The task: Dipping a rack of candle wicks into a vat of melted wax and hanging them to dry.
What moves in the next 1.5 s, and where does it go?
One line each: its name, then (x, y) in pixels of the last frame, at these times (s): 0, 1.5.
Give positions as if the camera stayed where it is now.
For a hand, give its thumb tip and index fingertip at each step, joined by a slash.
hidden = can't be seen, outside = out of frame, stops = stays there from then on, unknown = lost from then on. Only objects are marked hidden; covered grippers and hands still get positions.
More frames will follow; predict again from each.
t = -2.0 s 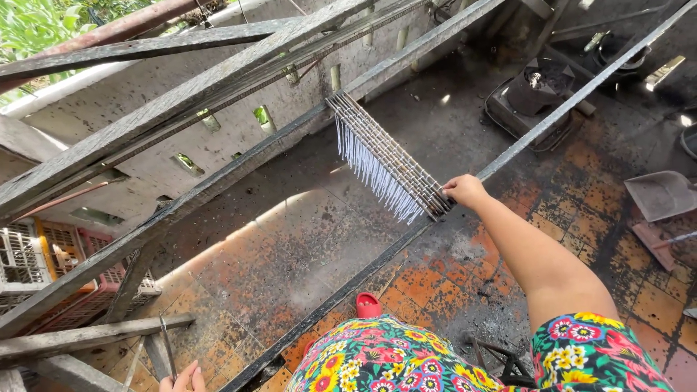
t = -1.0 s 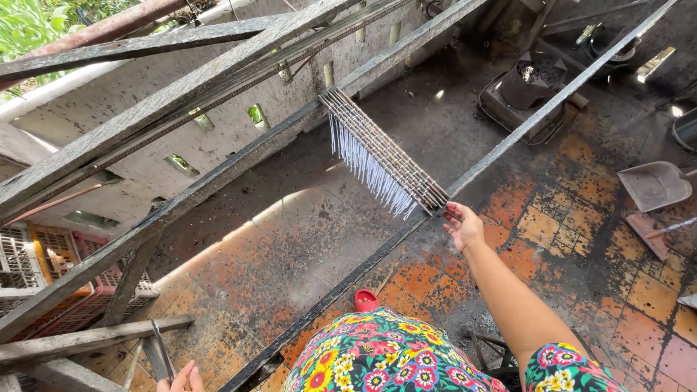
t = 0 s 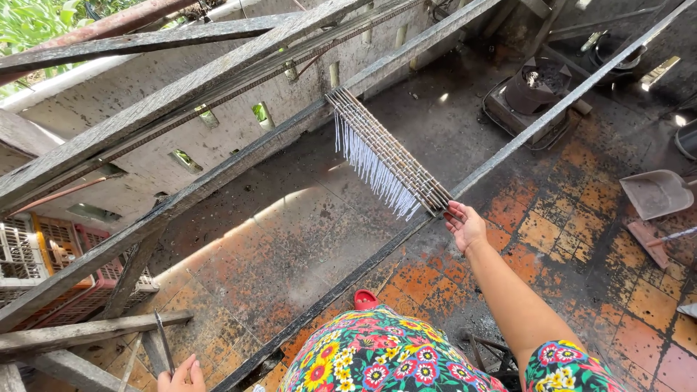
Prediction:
right hand: (460, 206)/(451, 202) (417, 192)/(418, 181)

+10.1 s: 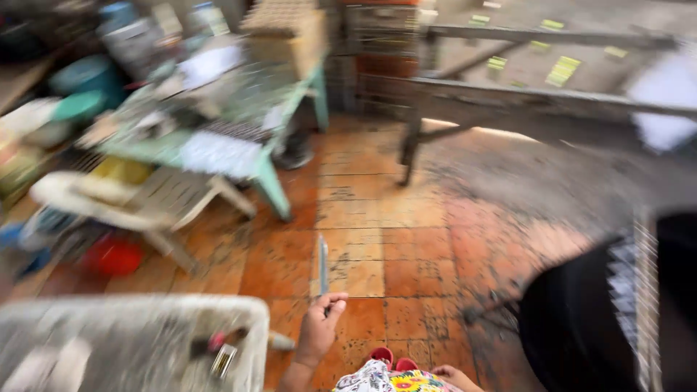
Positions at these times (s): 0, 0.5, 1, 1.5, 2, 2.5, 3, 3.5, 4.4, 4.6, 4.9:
kitchen knife with dark handle: (323, 272) (441, 227) (581, 213) outside outside outside (693, 294) (676, 302) outside outside outside
wooden stick with white wicks: (640, 299) (640, 299) (640, 299) (641, 310) (626, 308) (628, 317) (625, 312) (624, 314) outside outside outside
wooden stick with white wicks: (647, 310) (647, 310) (647, 310) (652, 300) (637, 291) (635, 297) (631, 298) (647, 294) (651, 294) stops
left hand: (341, 302)/(346, 296) (431, 250)/(433, 257) (576, 239)/(572, 231) (663, 206)/(660, 205) (666, 208)/(667, 209) (661, 216)/(663, 216) (678, 279)/(681, 277) (666, 281)/(669, 284) outside outside outside
right hand: (429, 374)/(428, 372) (490, 391)/(486, 384) outside outside (678, 374)/(677, 373) (675, 374)/(668, 377) (675, 374)/(686, 374) (618, 288)/(666, 294) (624, 290)/(672, 297) (628, 290)/(675, 297) (622, 293)/(674, 299)

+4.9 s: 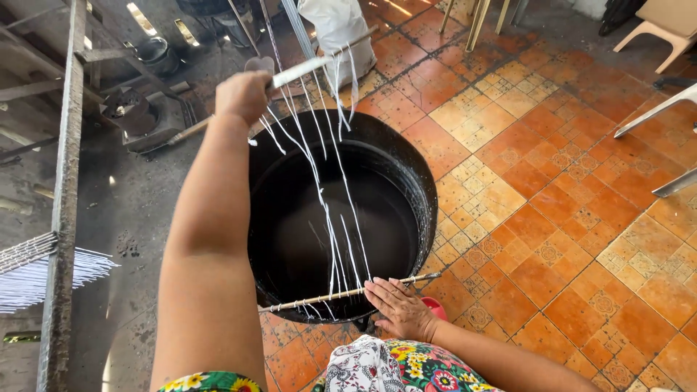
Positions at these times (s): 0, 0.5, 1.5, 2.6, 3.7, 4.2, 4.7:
kitchen knife with dark handle: (296, 73) outside (327, 133) (376, 156) (369, 172) (374, 219) (391, 178)
wooden stick with white wicks: (278, 85) (236, 15) (316, 158) (272, 153) (294, 133) (311, 104) (331, 137)
wooden stick with white wicks: (348, 293) (343, 294) (365, 298) stops
left hand: (278, 89)/(273, 96) (238, 22)/(224, 22) (307, 165)/(297, 160) (392, 164)/(391, 148) (370, 218)/(361, 207) (368, 247)/(364, 245) (388, 225)/(379, 210)
right hand: (373, 322)/(363, 290) (372, 321)/(364, 289) (444, 131)/(428, 110) (422, 120)/(405, 109) (439, 121)/(405, 116) (453, 115)/(418, 105) (464, 128)/(436, 105)

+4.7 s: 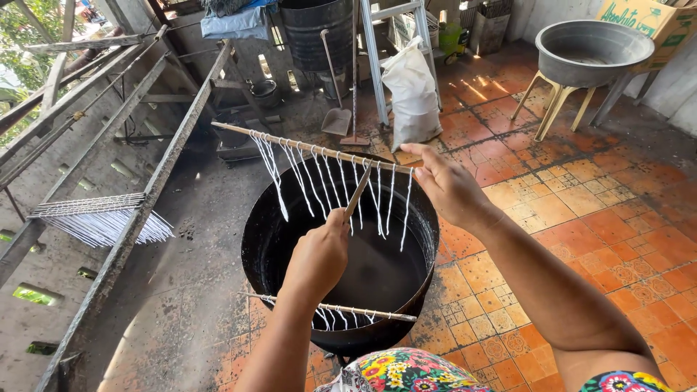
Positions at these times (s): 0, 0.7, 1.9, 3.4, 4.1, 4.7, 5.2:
kitchen knife with dark handle: (357, 194) (366, 220) (355, 208) (302, 203) (280, 204) (279, 227) (306, 239)
wooden stick with white wicks: (315, 149) (312, 158) (320, 181) (311, 189) (318, 190) (318, 188) (329, 185)
left hand: (343, 227)/(344, 217) (353, 245)/(352, 246) (339, 244)/(342, 233) (294, 239)/(296, 229) (277, 241)/(279, 231) (270, 263)/(274, 257) (295, 261)/(297, 270)
right hand: (425, 171)/(406, 149) (426, 178)/(407, 154) (428, 196)/(415, 178) (427, 196)/(410, 179) (434, 197)/(417, 179) (436, 194)/(421, 176) (442, 180)/(429, 154)

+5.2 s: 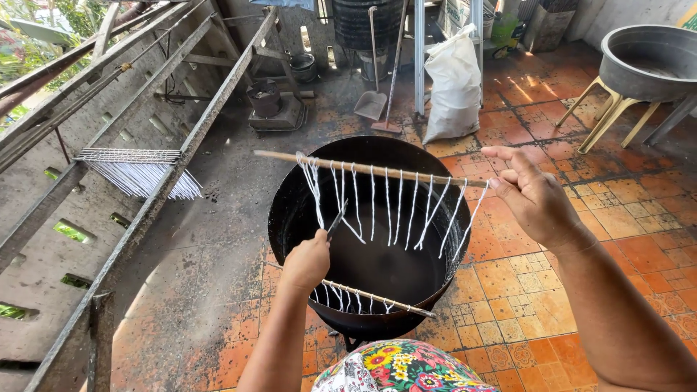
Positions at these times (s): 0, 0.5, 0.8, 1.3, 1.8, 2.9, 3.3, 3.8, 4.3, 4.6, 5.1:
kitchen knife with dark handle: (337, 220) (333, 220) (338, 221) (338, 206) (340, 203) (227, 327) outside (123, 381) (147, 308) (148, 301) (151, 297)
wooden stick with white wicks: (372, 170) (365, 162) (368, 157) (376, 141) (380, 135) (213, 244) (71, 362) (109, 331) (143, 280) (151, 271) (150, 271)
left hand: (323, 240)/(324, 249) (321, 243)/(326, 250) (330, 243)/(335, 250) (328, 240)/(329, 214) (330, 234)/(331, 216) (234, 364)/(228, 342) outside outside (137, 343)/(146, 320) (140, 325)/(147, 315) (142, 320)/(148, 312)
right hand: (495, 181)/(484, 151) (481, 180)/(482, 186) (482, 178)/(485, 186) (498, 170)/(500, 176) (505, 168)/(503, 169) (344, 194)/(344, 196) (213, 285)/(213, 287) (203, 306)/(207, 309) (209, 275)/(211, 278) (211, 269)/(211, 269) (207, 267)/(207, 268)

